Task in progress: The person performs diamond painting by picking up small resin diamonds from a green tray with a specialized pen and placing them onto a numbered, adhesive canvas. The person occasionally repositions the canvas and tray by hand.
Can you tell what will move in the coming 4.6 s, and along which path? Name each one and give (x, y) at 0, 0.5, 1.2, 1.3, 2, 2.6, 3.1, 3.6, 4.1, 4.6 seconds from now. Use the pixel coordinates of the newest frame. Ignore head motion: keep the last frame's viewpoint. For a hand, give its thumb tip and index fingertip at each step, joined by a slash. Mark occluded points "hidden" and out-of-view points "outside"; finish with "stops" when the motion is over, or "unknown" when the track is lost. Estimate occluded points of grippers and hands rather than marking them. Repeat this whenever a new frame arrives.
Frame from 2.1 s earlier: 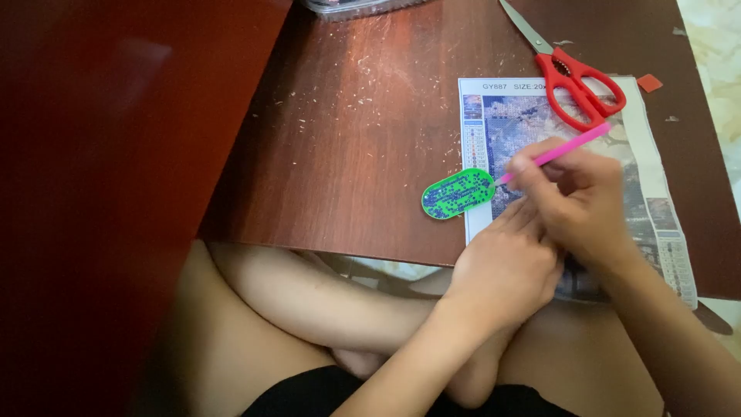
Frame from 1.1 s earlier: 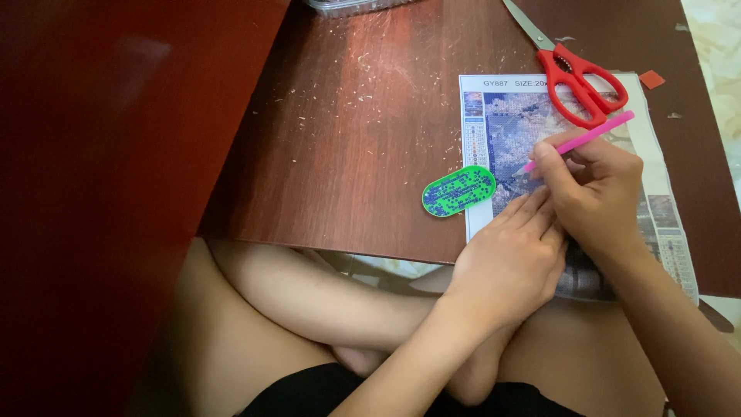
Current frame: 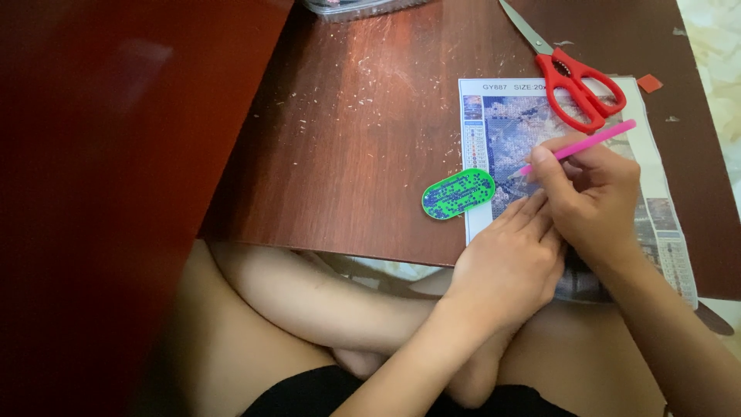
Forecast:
pink diamond painting pen: (575, 148) (543, 158) (579, 144) (568, 147) (558, 150) (542, 155) (528, 162) (553, 152) (523, 162) (576, 147)
left hand: (560, 247)/(562, 215) (557, 256)/(557, 225) (560, 250)/(561, 218) (559, 250)/(561, 219) (557, 250)/(558, 226) (556, 258)/(554, 232) (555, 261)/(549, 234) (558, 252)/(562, 223) (552, 258)/(548, 233) (559, 249)/(565, 216)
right hand: (541, 157)/(534, 153) (512, 171)/(508, 171) (544, 153)/(536, 150) (536, 156)/(531, 152) (526, 161)/(523, 153) (509, 171)/(503, 172) (501, 179)/(494, 173) (519, 166)/(513, 158) (494, 179)/(488, 176) (542, 155)/(537, 151)

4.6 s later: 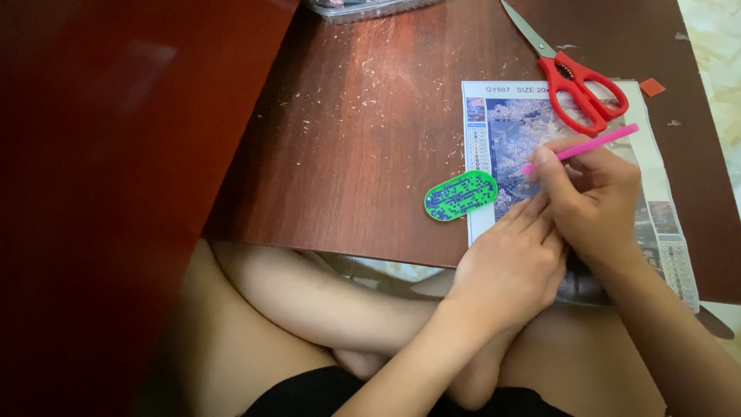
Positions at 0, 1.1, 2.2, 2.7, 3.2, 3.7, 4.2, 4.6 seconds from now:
pink diamond painting pen: (578, 149) (562, 155) (555, 142) (523, 159) (550, 148) (516, 158) (511, 164) (586, 149)
left hand: (560, 251)/(566, 218) (559, 252)/(560, 226) (558, 254)/(560, 233) (553, 260)/(548, 242) (559, 253)/(558, 228) (553, 259)/(546, 247) (552, 262)/(544, 257) (561, 248)/(565, 209)
right hand: (544, 158)/(539, 153) (531, 165)/(526, 162) (519, 158)/(511, 151) (495, 178)/(488, 174) (516, 164)/(508, 153) (489, 178)/(484, 175) (486, 182)/(482, 177) (549, 157)/(543, 157)

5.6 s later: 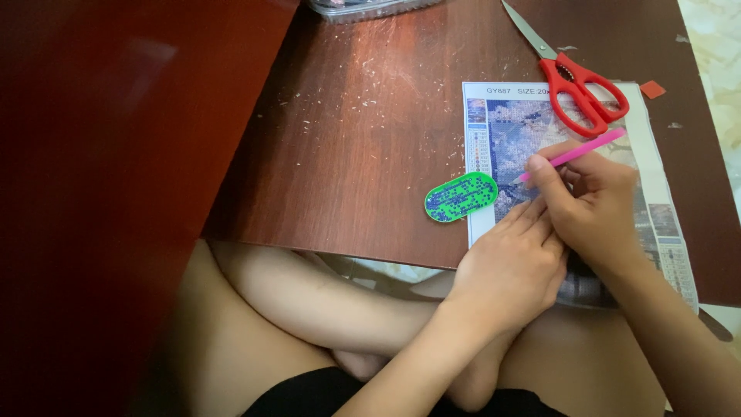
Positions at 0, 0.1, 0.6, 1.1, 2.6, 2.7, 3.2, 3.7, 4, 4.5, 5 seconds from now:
pink diamond painting pen: (571, 155) (569, 157) (598, 163) (577, 209) (683, 147) (678, 146) (659, 165) (631, 165) (623, 164) (574, 165) (573, 167)
left hand: (561, 252)/(565, 219) (561, 253)/(567, 224) (568, 260)/(567, 229) (576, 276)/(565, 248) (585, 260)/(594, 215) (586, 263)/(591, 218) (585, 262)/(594, 217) (584, 263)/(592, 212) (582, 258)/(590, 209) (580, 257)/(583, 227) (568, 250)/(579, 234)
right hand: (536, 166)/(533, 159) (534, 166)/(531, 162) (563, 153)/(547, 146) (539, 188)/(534, 195) (630, 134)/(618, 146) (625, 137)/(615, 147) (624, 145)/(617, 135) (610, 152)/(623, 138) (608, 150)/(617, 135) (562, 168)/(577, 139) (571, 168)/(575, 143)

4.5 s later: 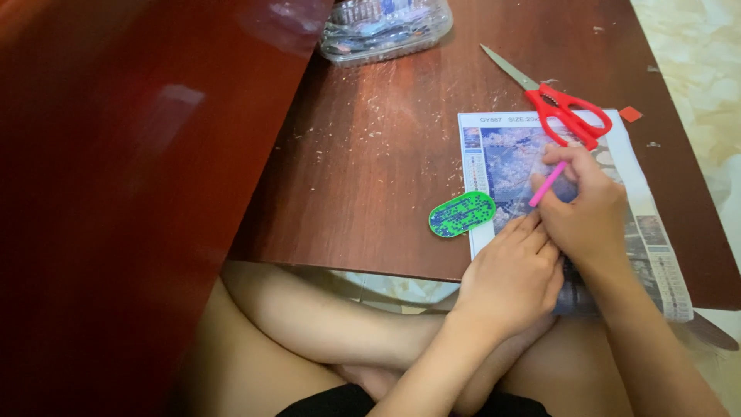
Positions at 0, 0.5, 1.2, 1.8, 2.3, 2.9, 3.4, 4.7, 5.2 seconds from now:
green oval diamond tray: (462, 214) (462, 214) (460, 212) (438, 169) (447, 183) (429, 171) (425, 170) (429, 171) (429, 163)
left hand: (558, 264)/(559, 237) (543, 256)/(552, 242) (473, 232)/(455, 168) (445, 192)/(435, 127) (453, 204)/(444, 147) (441, 186)/(426, 146) (433, 185)/(419, 147) (434, 191)/(411, 130) (436, 184)/(415, 128)
right hand: (539, 186)/(549, 160) (548, 187)/(548, 164) (544, 188)/(549, 164) (540, 187)/(546, 163) (536, 186)/(544, 163) (547, 183)/(543, 164) (538, 185)/(539, 161) (534, 189)/(536, 165) (532, 190)/(534, 166)

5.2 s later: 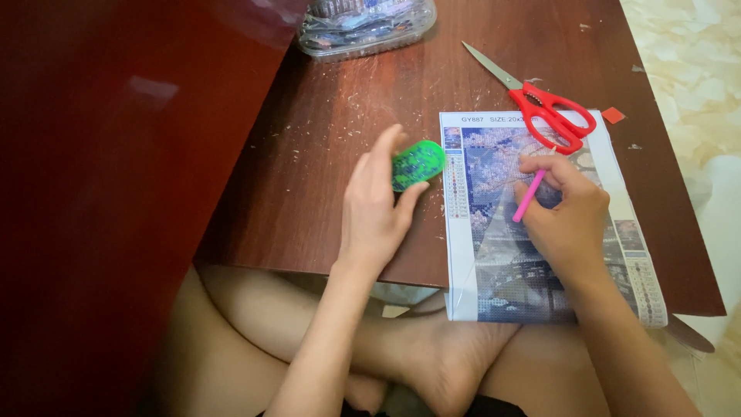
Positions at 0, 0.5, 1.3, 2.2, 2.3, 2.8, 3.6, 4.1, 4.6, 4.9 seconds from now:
pink diamond painting pen: (530, 195) (528, 194) (526, 193) (523, 190) (528, 192) (572, 175) (427, 142) (424, 141) (525, 140) (538, 171)
green oval diamond tray: (413, 166) (393, 159) (392, 168) stops
left hand: (421, 188)/(398, 130) (404, 178)/(376, 134) (402, 189)/(386, 147) (430, 177)/(428, 177) (468, 201)/(478, 180) (555, 245)/(537, 191) (540, 276)/(543, 215) (542, 265)/(544, 209) (553, 270)/(545, 224) (553, 272)/(544, 224)
right hand: (521, 195)/(524, 170) (519, 192)/(522, 167) (518, 194)/(521, 170) (517, 185)/(515, 170) (528, 181)/(516, 170) (575, 169)/(575, 148) (407, 154)/(398, 163) (404, 153)/(396, 161) (493, 151)/(487, 145) (506, 186)/(499, 182)

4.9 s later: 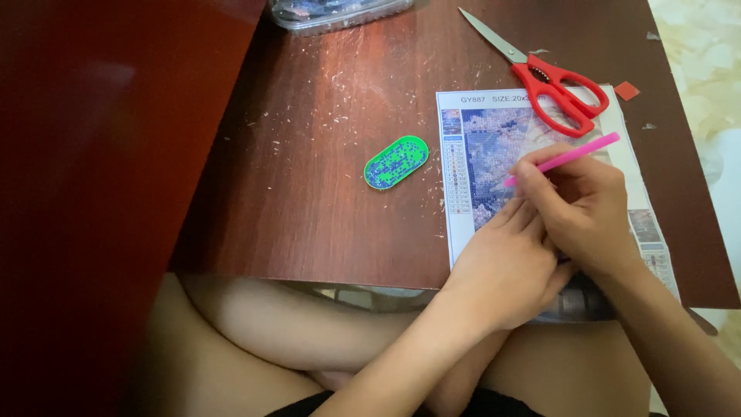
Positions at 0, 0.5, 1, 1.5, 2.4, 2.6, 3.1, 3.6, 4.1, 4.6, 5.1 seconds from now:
pink diamond painting pen: (562, 159) (546, 168) (555, 156) (459, 124) (462, 128) (511, 115) (580, 123) (584, 125) (582, 126) (583, 125) (586, 108)
green oval diamond tray: (396, 162) (396, 162) (396, 162) (396, 162) (396, 162) (396, 162) (396, 162) (409, 164) (395, 134) (383, 111) (383, 111)
left hand: (573, 267)/(562, 216) (570, 263)/(568, 234) (571, 264)/(566, 233) (567, 264)/(565, 223) (567, 270)/(539, 272) (573, 268)/(551, 243) (529, 235)/(536, 219) (438, 173)/(433, 148) (401, 148)/(383, 119) (466, 127)/(433, 109) (452, 95)/(456, 97)
right hand: (524, 176)/(516, 170) (516, 184)/(507, 179) (519, 171)/(511, 170) (433, 136)/(427, 146) (439, 141)/(430, 151) (473, 126)/(467, 135) (543, 127)/(532, 127) (545, 128)/(533, 126) (545, 127)/(535, 127) (546, 120)/(532, 129) (553, 101)/(539, 111)

